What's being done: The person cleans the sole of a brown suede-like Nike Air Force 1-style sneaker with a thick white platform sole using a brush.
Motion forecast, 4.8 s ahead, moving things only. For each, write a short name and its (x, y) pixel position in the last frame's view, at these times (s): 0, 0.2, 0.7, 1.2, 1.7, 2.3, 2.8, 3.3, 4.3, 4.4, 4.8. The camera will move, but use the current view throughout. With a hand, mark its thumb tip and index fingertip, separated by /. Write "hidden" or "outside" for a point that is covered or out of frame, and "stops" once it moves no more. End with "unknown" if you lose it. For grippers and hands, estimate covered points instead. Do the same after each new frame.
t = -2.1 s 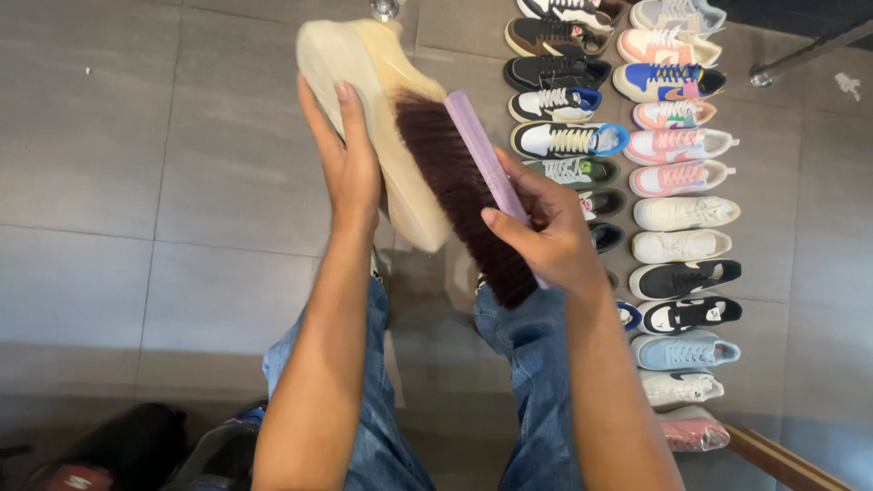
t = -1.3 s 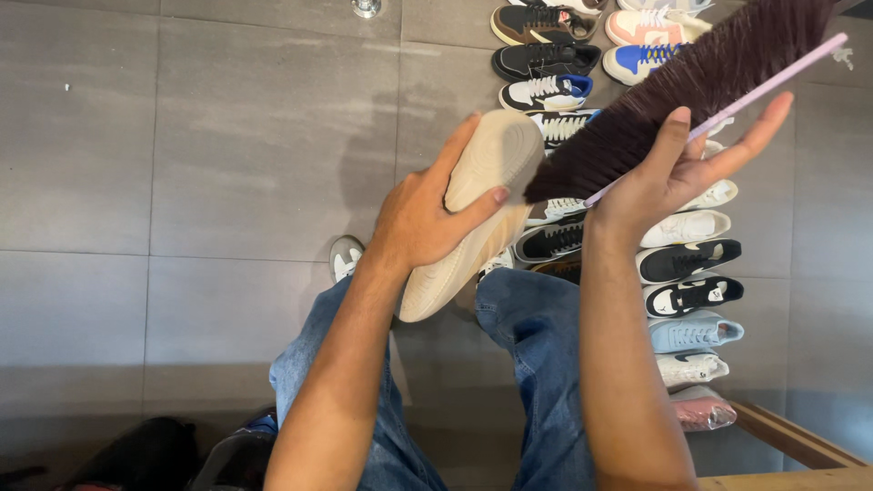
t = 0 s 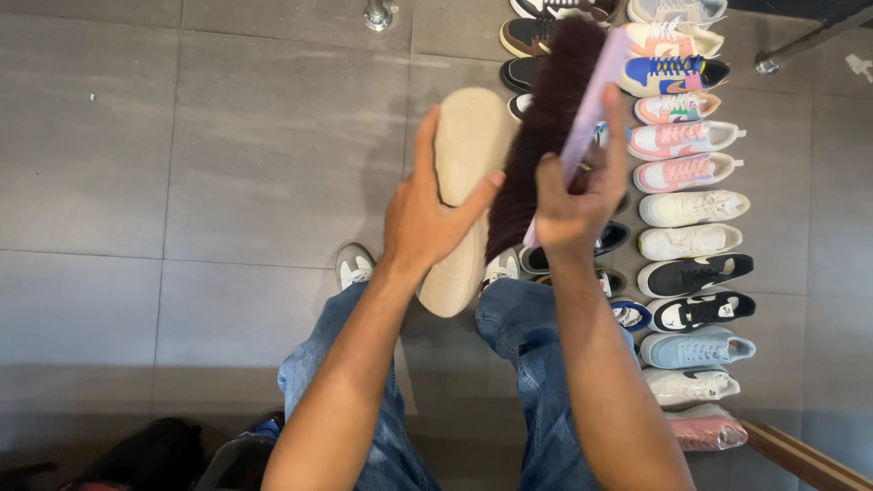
tan platform sneaker: (464, 202) (475, 209) (393, 172) (422, 185) (421, 179) (425, 170) (430, 168) (418, 160) (395, 157) (391, 152) (384, 150)
lilac brush with dark bristles: (559, 134) (686, 106) (464, 191) (484, 180) (480, 164) (520, 138) (542, 124) (501, 136) (485, 134) (504, 130) (471, 141)
left hand: (493, 180)/(438, 115) (507, 192)/(460, 123) (402, 137)/(342, 108) (430, 144)/(378, 109) (435, 140)/(387, 103) (421, 134)/(371, 93) (421, 137)/(366, 89) (418, 130)/(359, 89) (347, 112)/(420, 96) (336, 114)/(416, 95) (339, 112)/(384, 92)
right hand: (555, 164)/(611, 101) (660, 141)/(768, 139) (477, 227)/(477, 147) (488, 198)/(501, 127) (488, 184)/(517, 108) (511, 168)/(543, 102) (530, 150)/(572, 87) (495, 167)/(530, 94) (484, 168)/(526, 104) (503, 159)/(539, 102) (486, 174)/(501, 135)

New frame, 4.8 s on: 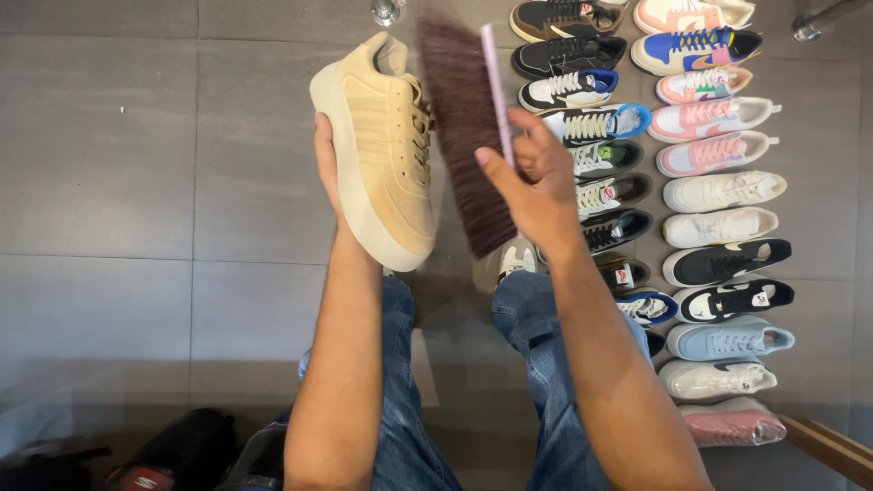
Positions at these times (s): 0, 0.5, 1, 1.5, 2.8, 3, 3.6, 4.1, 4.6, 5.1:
tan platform sneaker: (382, 150) (353, 121) (415, 145) (418, 140) (441, 176) (445, 169) (401, 138) (441, 159) (396, 139) (327, 145)
lilac brush with dark bristles: (471, 136) (476, 159) (528, 118) (483, 143) (525, 126) (522, 122) (456, 183) (520, 121) (452, 164) (476, 162)
left hand: (333, 116)/(381, 92) (331, 108)/(248, 102) (397, 125)/(334, 89) (429, 132)/(357, 82) (412, 128)/(456, 141) (416, 119)/(456, 139) (388, 121)/(384, 118) (412, 121)/(444, 130) (412, 115)/(368, 126) (286, 111)/(320, 122)
right hand: (486, 170)/(501, 129) (474, 178)/(486, 178) (515, 143)/(530, 161) (487, 151)/(490, 151) (526, 132)/(511, 143) (523, 134)/(518, 136) (474, 216)/(481, 206) (519, 132)/(522, 116) (453, 182)/(472, 115) (466, 174)/(482, 107)

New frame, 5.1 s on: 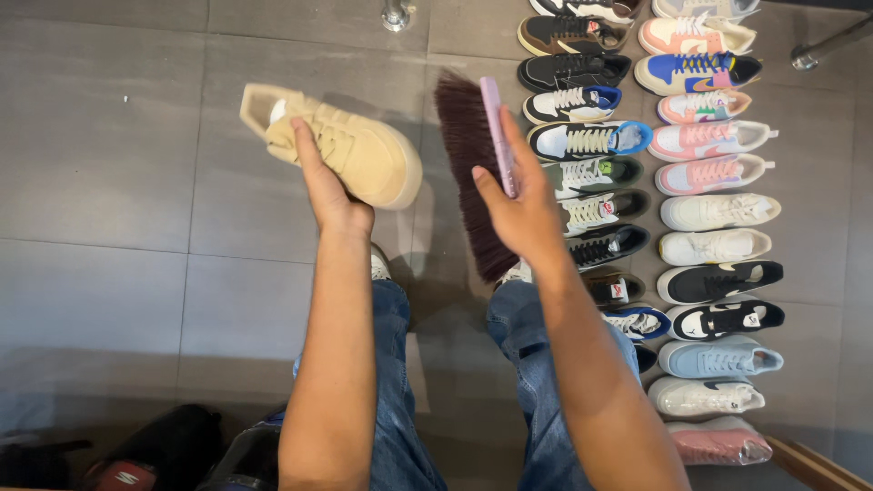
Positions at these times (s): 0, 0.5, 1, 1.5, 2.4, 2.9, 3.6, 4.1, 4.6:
tan platform sneaker: (334, 147) (452, 170) (379, 124) (450, 154) (431, 150) stops
lilac brush with dark bristles: (482, 172) (539, 135) (428, 208) (549, 125) (536, 137) (494, 161) (532, 151) (528, 151) (506, 152)
left hand: (297, 112)/(328, 124) (450, 151)/(456, 155) (376, 118)/(370, 131) (426, 136)/(449, 131) (410, 137)/(414, 113) (415, 128)/(400, 99) (394, 141)/(405, 104) (399, 152)/(408, 108) (400, 153)/(414, 112)
right hand: (471, 183)/(490, 119) (538, 139)/(582, 95) (441, 211)/(453, 140) (542, 135)/(593, 86) (538, 132)/(529, 139) (492, 145)/(485, 167) (519, 132)/(521, 159) (517, 141)/(520, 175) (509, 145)/(517, 177)

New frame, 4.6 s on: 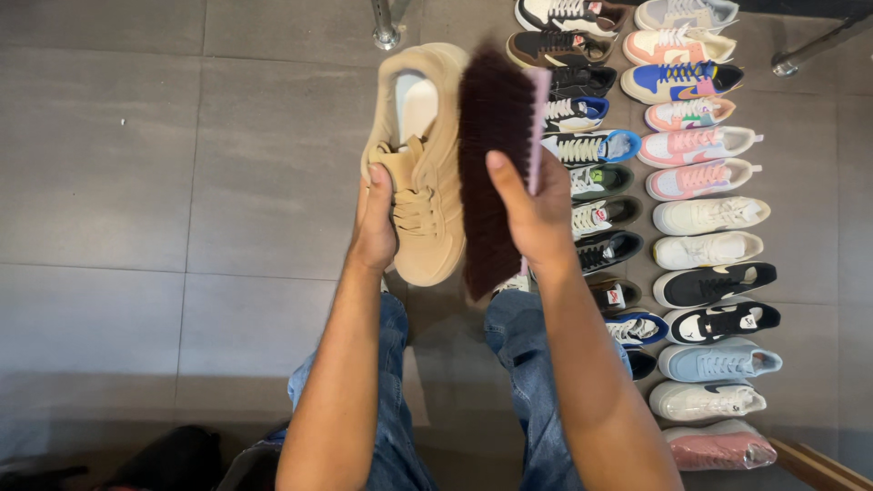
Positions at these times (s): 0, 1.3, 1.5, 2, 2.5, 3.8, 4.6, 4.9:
tan platform sneaker: (419, 164) (421, 187) (430, 184) (419, 184) (432, 194) stops
lilac brush with dark bristles: (498, 166) (497, 166) (506, 151) (500, 172) (487, 192) (518, 175) (501, 168) (507, 163)
left hand: (394, 171)/(407, 130) (433, 230)/(413, 169) (446, 227)/(419, 145) (441, 219)/(406, 145) (453, 209)/(421, 149) (461, 212)/(427, 150) stops
right hand: (500, 160)/(510, 190) (502, 156)/(487, 164) (518, 159)/(504, 138) (512, 182)/(504, 185) (487, 212)/(512, 188) (486, 171)/(517, 177) (479, 182)/(507, 178) (486, 180)/(518, 176)

